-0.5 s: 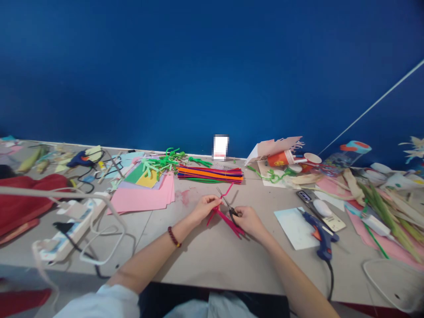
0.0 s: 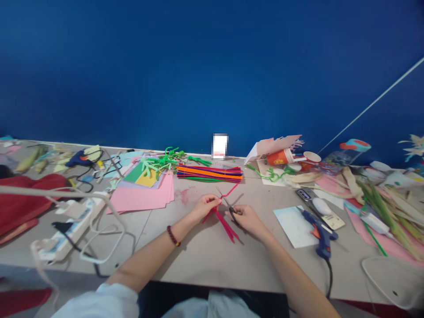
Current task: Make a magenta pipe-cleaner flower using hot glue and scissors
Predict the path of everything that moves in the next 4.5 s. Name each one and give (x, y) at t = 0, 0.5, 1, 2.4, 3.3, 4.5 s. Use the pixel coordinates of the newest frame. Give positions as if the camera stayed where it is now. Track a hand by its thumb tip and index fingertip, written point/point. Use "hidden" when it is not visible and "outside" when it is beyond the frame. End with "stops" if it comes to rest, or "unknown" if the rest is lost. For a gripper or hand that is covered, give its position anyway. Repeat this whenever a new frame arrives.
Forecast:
black-handled scissors: (231, 208) (234, 204) (238, 199) (240, 204) hidden hidden
magenta pipe-cleaner flower: (219, 212) (219, 212) (218, 204) (215, 195) (227, 202) (232, 200)
left hand: (223, 200)/(223, 206) (223, 199)/(222, 205) (218, 193)/(218, 191) (210, 190)/(213, 189) (222, 205)/(225, 205) (224, 212)/(229, 209)

